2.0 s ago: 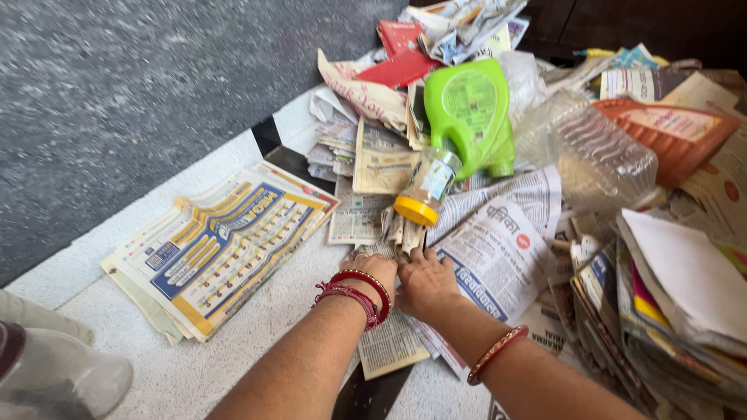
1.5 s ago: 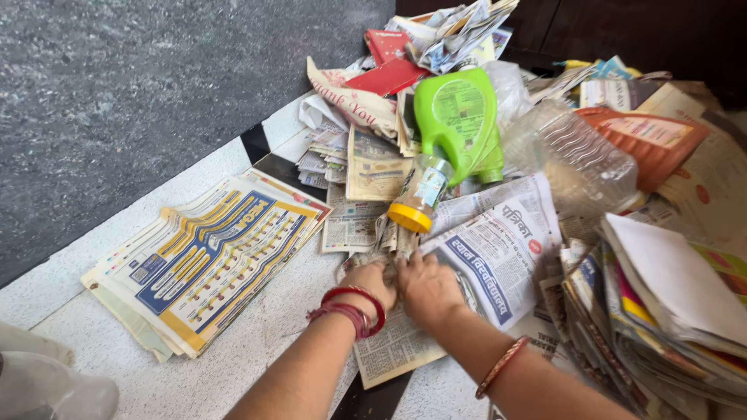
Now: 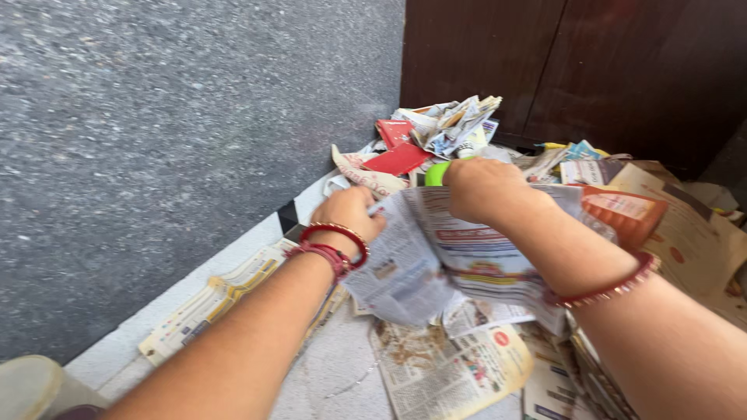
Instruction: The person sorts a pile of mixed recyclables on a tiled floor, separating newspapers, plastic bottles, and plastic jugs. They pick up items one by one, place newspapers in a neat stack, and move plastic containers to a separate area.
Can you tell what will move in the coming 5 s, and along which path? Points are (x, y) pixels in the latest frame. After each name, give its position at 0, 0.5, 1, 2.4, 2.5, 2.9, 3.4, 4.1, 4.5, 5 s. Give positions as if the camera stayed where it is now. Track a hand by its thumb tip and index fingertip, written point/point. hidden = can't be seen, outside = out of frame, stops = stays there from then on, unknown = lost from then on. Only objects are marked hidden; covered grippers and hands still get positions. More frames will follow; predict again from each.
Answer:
folded newspaper with blue headline banner: (455, 254) (271, 215) (256, 273) (264, 294) (270, 289) (256, 301) stops
small labelled jar with yellow lid: (444, 250) (444, 250) (444, 250) (444, 250) (444, 250) (444, 250) (451, 243) (347, 268) (222, 349) (36, 359)
left hand: (384, 219)/(372, 205) (242, 214)/(239, 204) (261, 323)/(259, 311) (309, 344)/(294, 306) (322, 340)/(303, 297) (373, 311)/(354, 292) (410, 304)/(392, 284) (356, 271)/(330, 263) (235, 334)/(217, 325) (75, 338)/(46, 319)
right hand: (466, 199)/(456, 192) (330, 204)/(326, 200) (319, 275)/(296, 260) (330, 326)/(310, 296) (330, 317)/(311, 285) (403, 283)/(384, 265) (439, 284)/(406, 269) (346, 296)/(322, 219) (232, 363)/(206, 296) (23, 382)/(30, 281)

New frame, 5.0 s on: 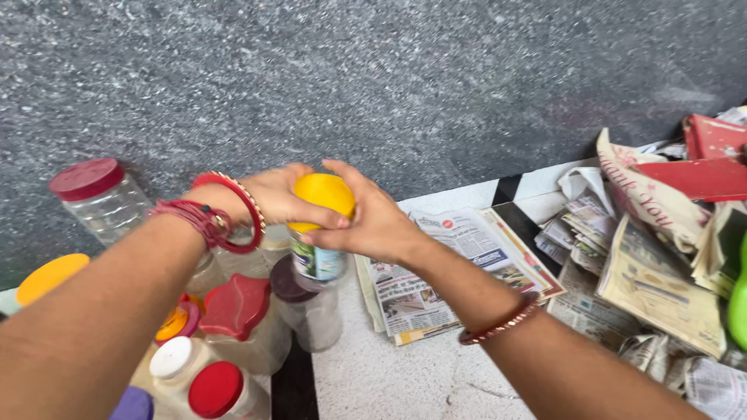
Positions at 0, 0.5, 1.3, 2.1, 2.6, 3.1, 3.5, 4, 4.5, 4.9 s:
small labelled jar with yellow lid: (321, 230) (218, 266) (221, 283) (168, 267) stops
green plastic oil jug: (739, 303) (739, 303) (739, 303) (739, 303) (739, 303) (739, 303) (739, 303) outside outside outside
left hand: (337, 223)/(317, 195) (241, 261)/(234, 233) (239, 285)/(210, 235) (435, 210)/(451, 157) (615, 260)/(621, 211) (680, 302)/(688, 275) (710, 331)/(726, 314) (703, 321)/(707, 317) outside/(741, 284) outside
right hand: (308, 241)/(325, 164) (202, 285)/(225, 198) (203, 313)/(219, 216) (446, 225)/(450, 171) (641, 239)/(644, 219) (722, 304)/(727, 289) outside outside outside outside

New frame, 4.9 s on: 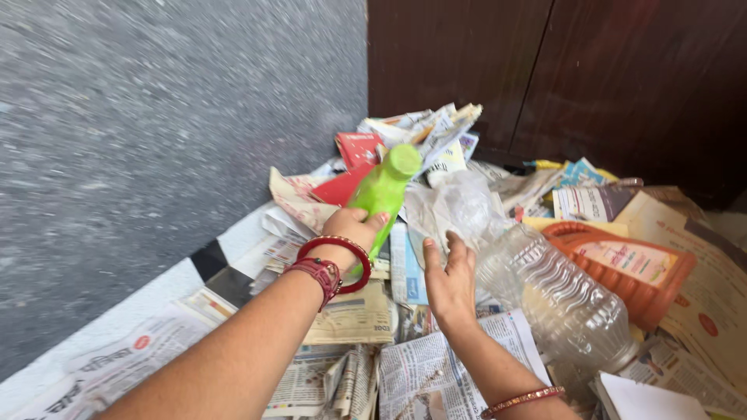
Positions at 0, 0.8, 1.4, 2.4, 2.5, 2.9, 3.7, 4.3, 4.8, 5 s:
green plastic oil jug: (379, 198) outside outside hidden hidden hidden hidden hidden hidden hidden
left hand: (385, 217)/(371, 229) (212, 263)/(229, 280) outside unknown
right hand: (429, 241)/(451, 229) (217, 239)/(228, 258) outside unknown

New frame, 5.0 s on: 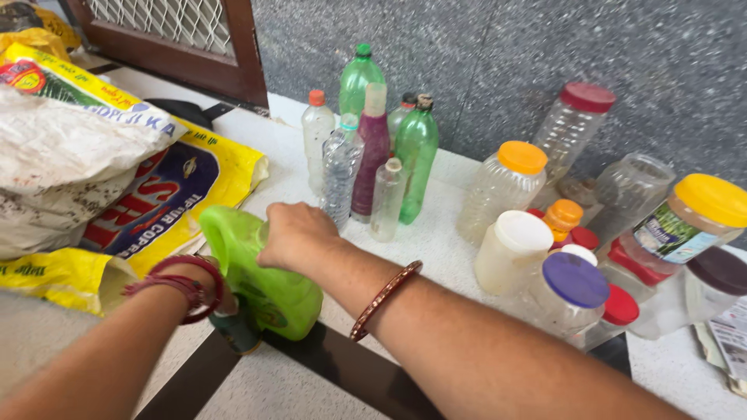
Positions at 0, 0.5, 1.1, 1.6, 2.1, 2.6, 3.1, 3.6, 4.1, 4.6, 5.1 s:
green plastic oil jug: (264, 278) (233, 295) (224, 308) (219, 304) hidden hidden hidden hidden hidden hidden hidden
left hand: (219, 315)/(213, 303) (215, 343)/(196, 317) (162, 336)/(145, 327) (312, 210)/(304, 203) (654, 213)/(643, 195) outside outside unknown
right hand: (261, 262)/(276, 227) (219, 286)/(245, 247) (203, 293)/(239, 240) (344, 218)/(355, 202) (699, 234)/(704, 226) outside outside unknown

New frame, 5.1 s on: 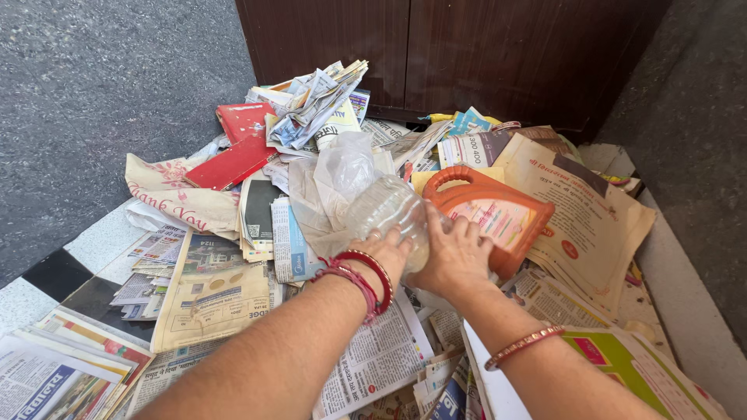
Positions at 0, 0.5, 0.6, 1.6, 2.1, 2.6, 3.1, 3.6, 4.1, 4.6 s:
large clear ribbed plastic jar: (391, 222) (300, 212) (219, 237) hidden hidden hidden hidden hidden hidden hidden
left hand: (386, 279)/(405, 242) (311, 286)/(329, 188) (260, 322)/(287, 188) unknown
right hand: (407, 284)/(433, 199) (328, 283)/(337, 149) (280, 319)/(261, 162) unknown

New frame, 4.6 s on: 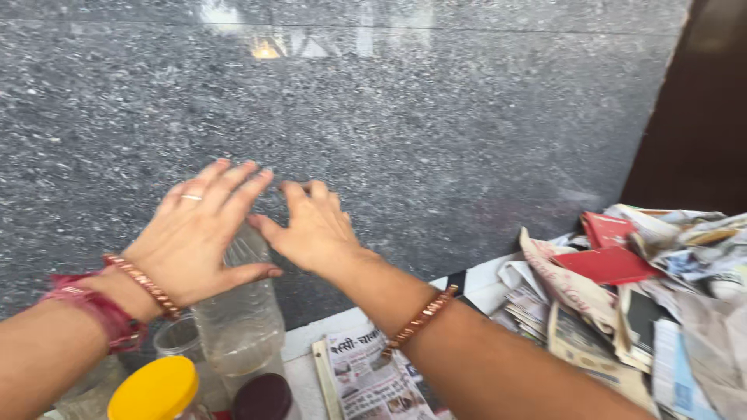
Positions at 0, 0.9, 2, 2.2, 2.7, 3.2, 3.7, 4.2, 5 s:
left hand: (273, 274)/(268, 172) (660, 378)/(674, 347) outside outside outside outside outside (705, 314)/(698, 284) (425, 339)/(418, 290)
right hand: (252, 223)/(286, 184) (662, 378)/(663, 361) outside outside outside outside outside (746, 335)/(729, 308) (459, 349)/(450, 331)

